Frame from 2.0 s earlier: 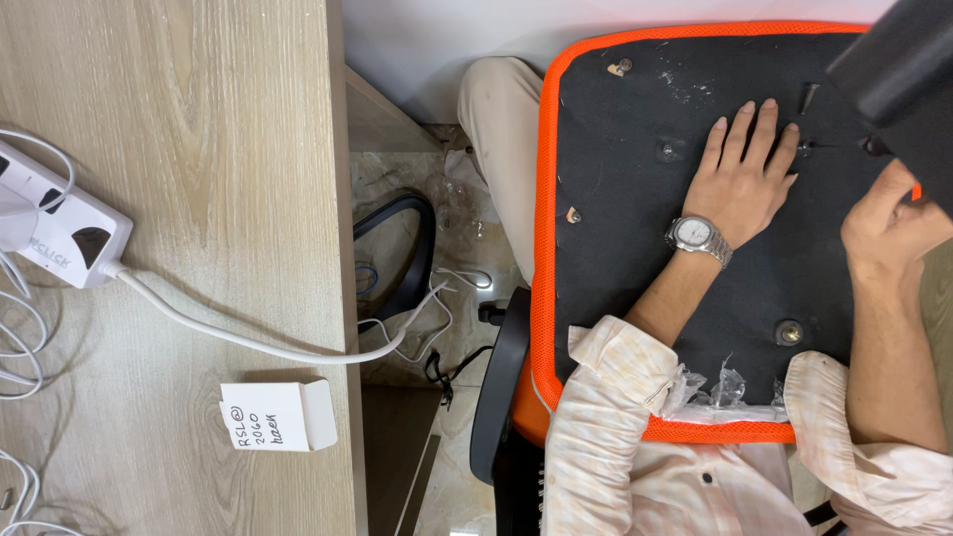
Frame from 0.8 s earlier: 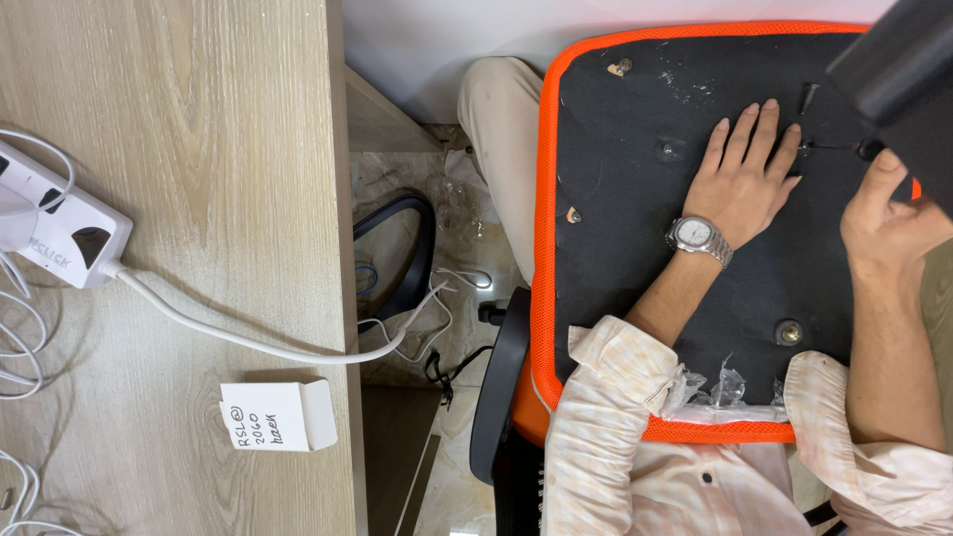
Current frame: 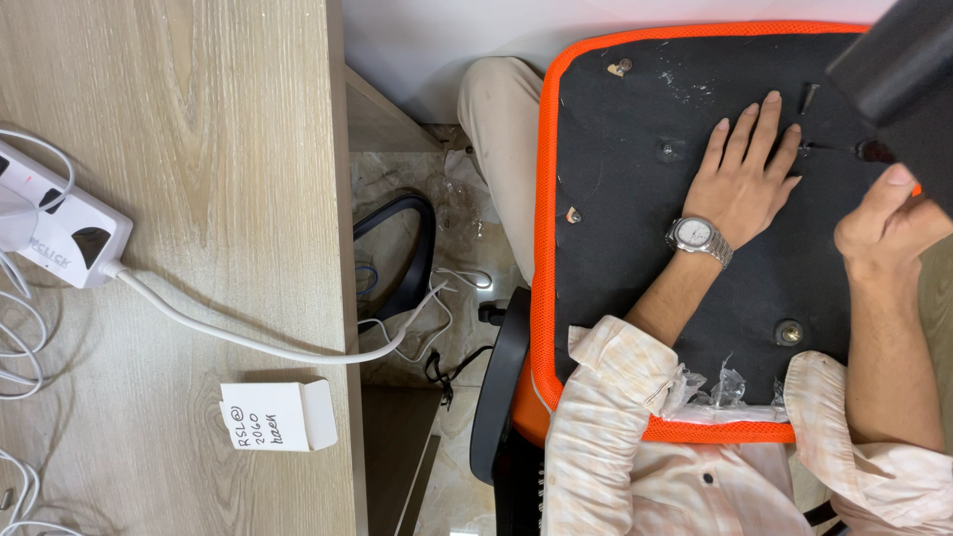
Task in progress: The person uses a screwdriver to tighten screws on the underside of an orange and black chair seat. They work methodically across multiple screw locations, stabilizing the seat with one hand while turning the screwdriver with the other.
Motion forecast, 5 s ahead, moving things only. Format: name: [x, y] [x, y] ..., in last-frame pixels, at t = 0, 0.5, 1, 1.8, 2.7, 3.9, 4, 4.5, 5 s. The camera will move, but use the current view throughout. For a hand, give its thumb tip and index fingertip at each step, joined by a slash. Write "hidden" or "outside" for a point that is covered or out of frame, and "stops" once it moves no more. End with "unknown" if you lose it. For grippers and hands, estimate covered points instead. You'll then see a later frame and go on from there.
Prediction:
right hand: [898, 164]/[880, 186] [888, 170]/[871, 185] [882, 164]/[878, 199] [841, 155]/[904, 134] [859, 157]/[914, 143] [849, 159]/[882, 132] [842, 162]/[869, 139] [856, 153]/[900, 134] [854, 154]/[879, 141]

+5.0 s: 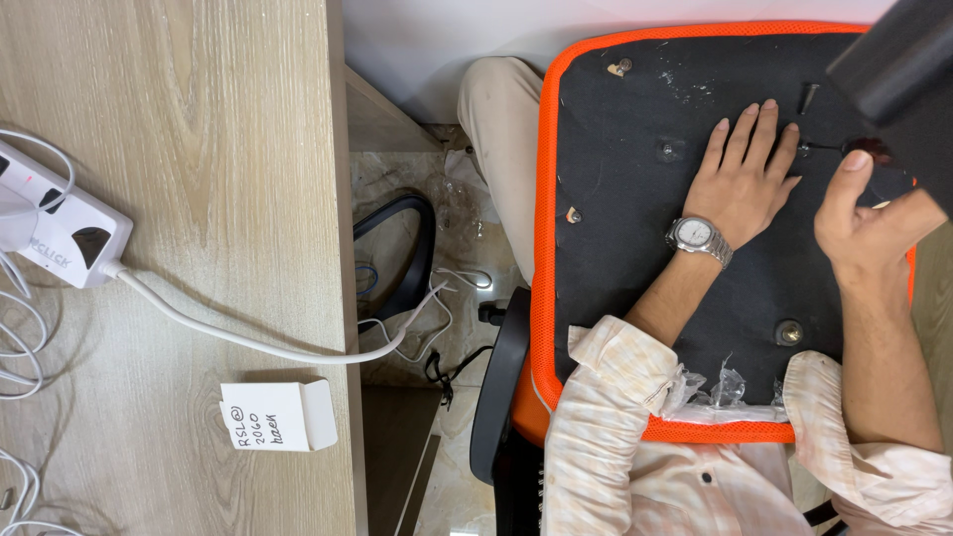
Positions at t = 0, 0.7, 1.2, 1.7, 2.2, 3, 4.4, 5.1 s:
right hand: [852, 155]/[877, 142] [840, 152]/[853, 137] [858, 162]/[873, 154] [881, 156]/[873, 175] [895, 167]/[869, 179] [890, 160]/[868, 183] [867, 171]/[904, 154] [849, 165]/[878, 150]

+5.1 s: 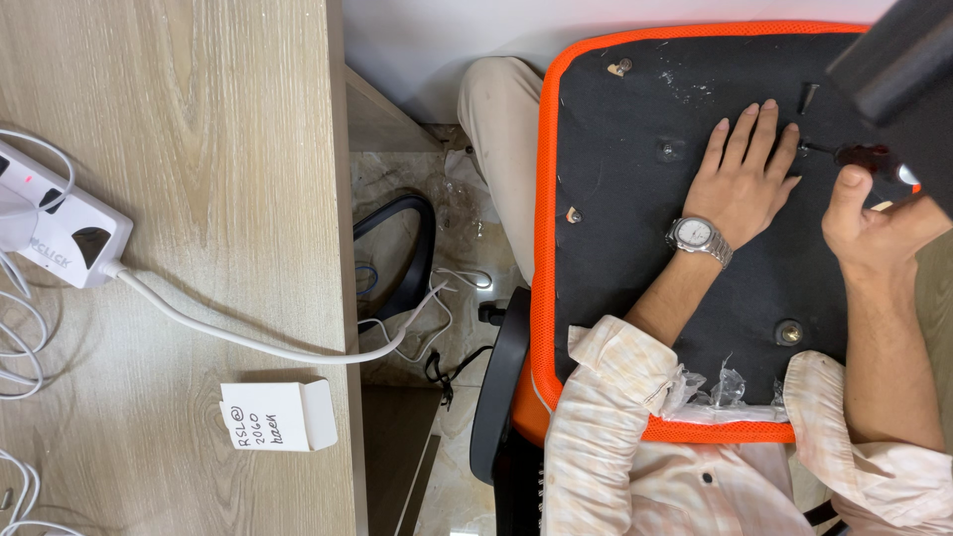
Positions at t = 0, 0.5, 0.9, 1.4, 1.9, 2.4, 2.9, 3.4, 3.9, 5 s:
screwdriver with red and black handle: [859, 158] [857, 168] [834, 172] [861, 170] [880, 152] [875, 138] [876, 137] [877, 147] [872, 152] [863, 148]
right hand: [850, 165]/[879, 150] [834, 176]/[858, 164] [797, 169]/[821, 153] [820, 169]/[831, 159] [868, 143]/[851, 151] [916, 151]/[893, 143] [914, 165]/[888, 140] [910, 164]/[887, 144] [897, 153]/[874, 154] [870, 157]/[875, 148]

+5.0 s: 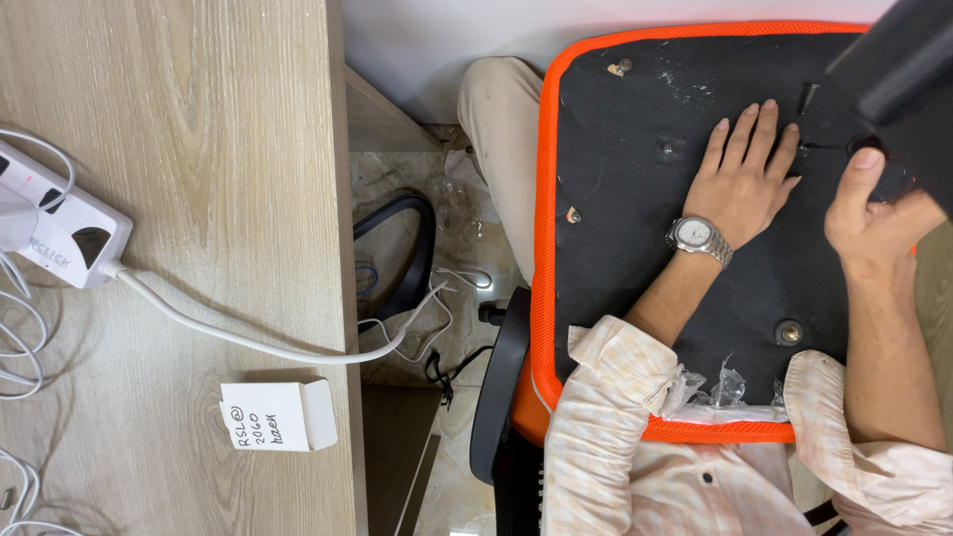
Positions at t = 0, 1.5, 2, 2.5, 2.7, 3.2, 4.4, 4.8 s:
right hand: [869, 156]/[874, 146] [832, 156]/[857, 135] [824, 166]/[882, 148] [864, 152]/[881, 144] [890, 158]/[866, 171] [837, 158]/[869, 138] [858, 162]/[869, 144] [878, 161]/[874, 168]

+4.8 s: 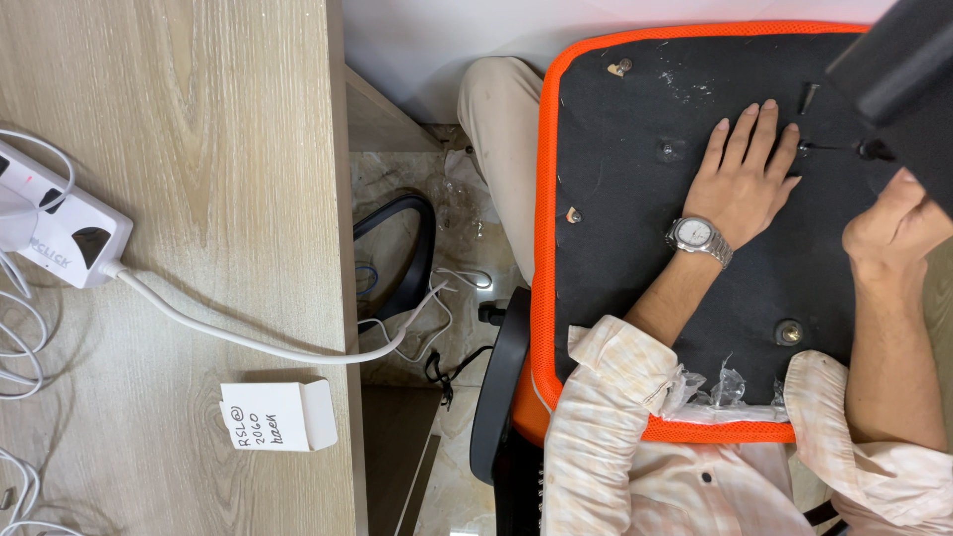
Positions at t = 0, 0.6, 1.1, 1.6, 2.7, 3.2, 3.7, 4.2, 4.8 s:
screwdriver with red and black handle: [871, 149] [872, 145] [871, 145] [874, 144] [873, 144] [866, 141] [862, 146] [873, 152] [846, 171]
right hand: [878, 161]/[874, 167] [911, 157]/[889, 140] [903, 158]/[878, 160] [908, 161]/[893, 149] [900, 165]/[880, 152] [889, 156]/[867, 179] [868, 157]/[882, 134] [871, 164]/[921, 147] [848, 173]/[944, 159]

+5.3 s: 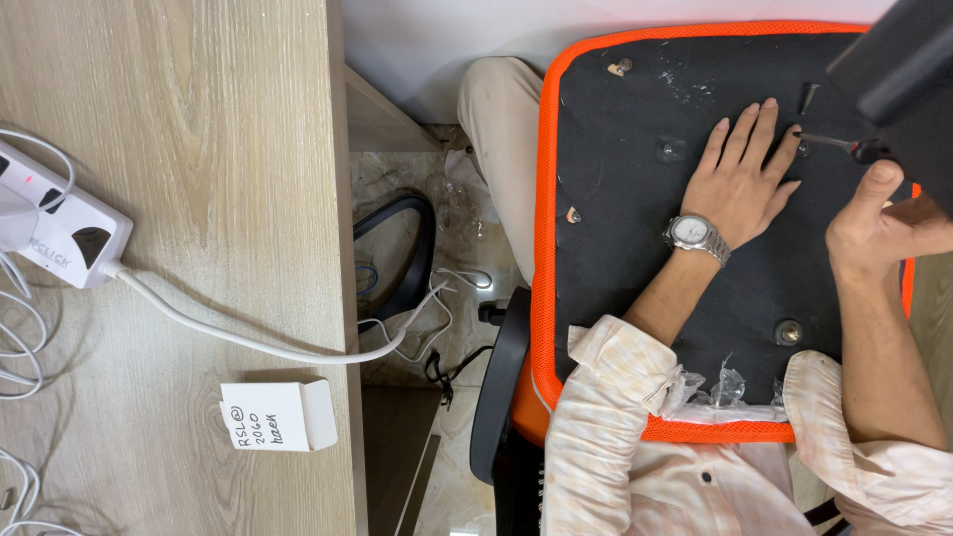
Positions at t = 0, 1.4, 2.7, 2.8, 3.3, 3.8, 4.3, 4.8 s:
screwdriver with red and black handle: [867, 150] [873, 137] [772, 162] [757, 162] [742, 159] [765, 146] [727, 171] [703, 171]
left hand: [796, 183]/[795, 129] [712, 138]/[665, 71] [678, 156]/[682, 123] [674, 159]/[675, 130] [673, 156]/[671, 139] [674, 153]/[671, 139] [668, 155]/[674, 140] [669, 159]/[675, 141]
right hand: [881, 168]/[879, 169] [921, 174]/[909, 156] [755, 162]/[858, 152] [747, 162]/[839, 152] [730, 161]/[817, 149] [755, 143]/[852, 121] [706, 183]/[758, 167] [683, 183]/[716, 165]

